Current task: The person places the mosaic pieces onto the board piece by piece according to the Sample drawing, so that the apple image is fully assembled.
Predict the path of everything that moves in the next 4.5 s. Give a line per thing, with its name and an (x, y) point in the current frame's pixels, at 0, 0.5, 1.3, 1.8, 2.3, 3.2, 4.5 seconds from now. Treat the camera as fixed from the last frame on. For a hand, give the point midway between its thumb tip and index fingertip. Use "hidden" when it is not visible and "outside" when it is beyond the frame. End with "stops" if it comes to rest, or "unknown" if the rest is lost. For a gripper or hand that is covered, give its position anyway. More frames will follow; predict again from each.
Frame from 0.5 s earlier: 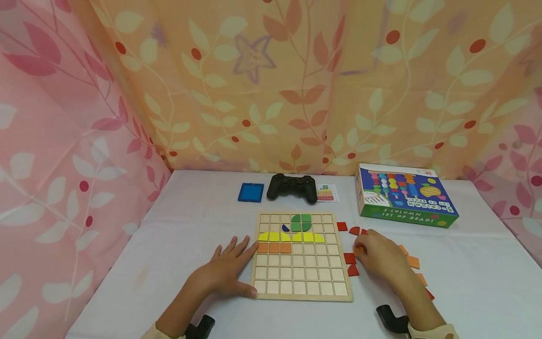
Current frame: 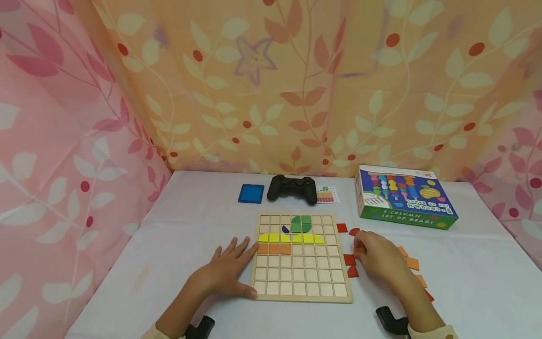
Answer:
orange square tile: (359, 251) (353, 249) (304, 245) (296, 248) stops
right hand: (355, 255) (349, 251) (302, 244) (294, 251) (291, 254) (333, 247) (353, 266)

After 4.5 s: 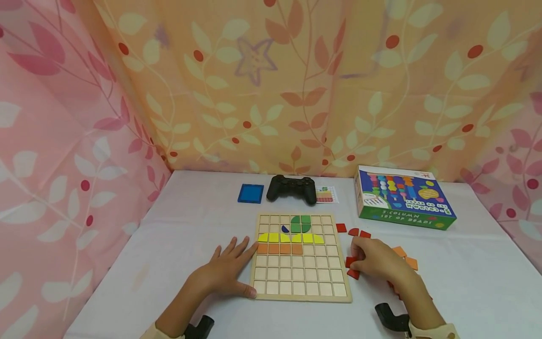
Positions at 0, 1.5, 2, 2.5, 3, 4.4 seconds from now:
orange square tile: hidden (380, 253) (365, 256) (354, 246) (324, 247) (308, 249)
orange square tile: hidden (372, 259) (357, 256) hidden hidden (354, 249)
right hand: (352, 265) (373, 261) (362, 265) (352, 249) (323, 247) (306, 252)

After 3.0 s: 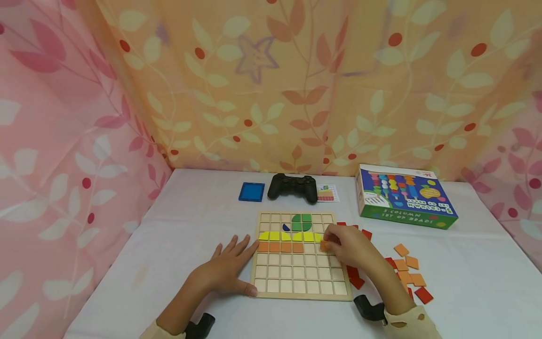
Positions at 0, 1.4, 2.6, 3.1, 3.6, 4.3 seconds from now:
orange square tile: (325, 246) (309, 248) stops
orange square tile: (401, 265) (401, 265) hidden hidden hidden (384, 255)
right hand: (323, 246) (307, 250) (364, 250) (376, 261) (389, 269) (377, 261)

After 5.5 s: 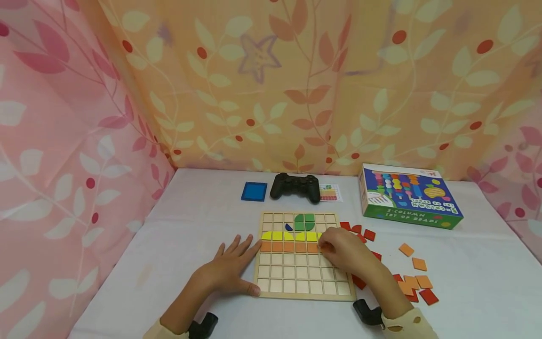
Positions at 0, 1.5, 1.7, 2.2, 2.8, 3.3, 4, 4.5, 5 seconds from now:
orange square tile: hidden (356, 247) (356, 248) (363, 253) (336, 250) (315, 251) (283, 255) (275, 254) (266, 257)
right hand: (318, 252) (356, 252) (355, 255) (358, 258) (332, 252) (310, 252) (279, 255) (271, 253) (264, 257)

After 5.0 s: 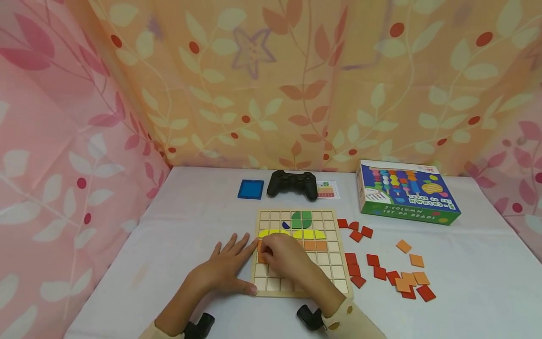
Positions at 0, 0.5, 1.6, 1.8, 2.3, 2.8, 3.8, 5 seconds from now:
orange square tile: (404, 246) (404, 246) (404, 246) (404, 246) hidden hidden (401, 247) (338, 244)
right hand: (261, 257) (259, 262) (303, 269) (320, 264) (380, 257) unknown

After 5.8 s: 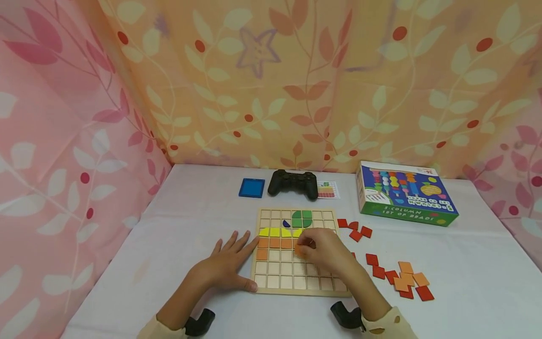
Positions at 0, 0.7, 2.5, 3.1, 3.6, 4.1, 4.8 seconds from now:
orange square tile: (301, 250) (274, 255) stops
orange square tile: (406, 267) (406, 267) (406, 267) (394, 259) (386, 252) (365, 254) (311, 251)
right hand: (297, 251) (272, 255) (402, 277) (388, 261) (380, 258) (360, 254) (309, 251)

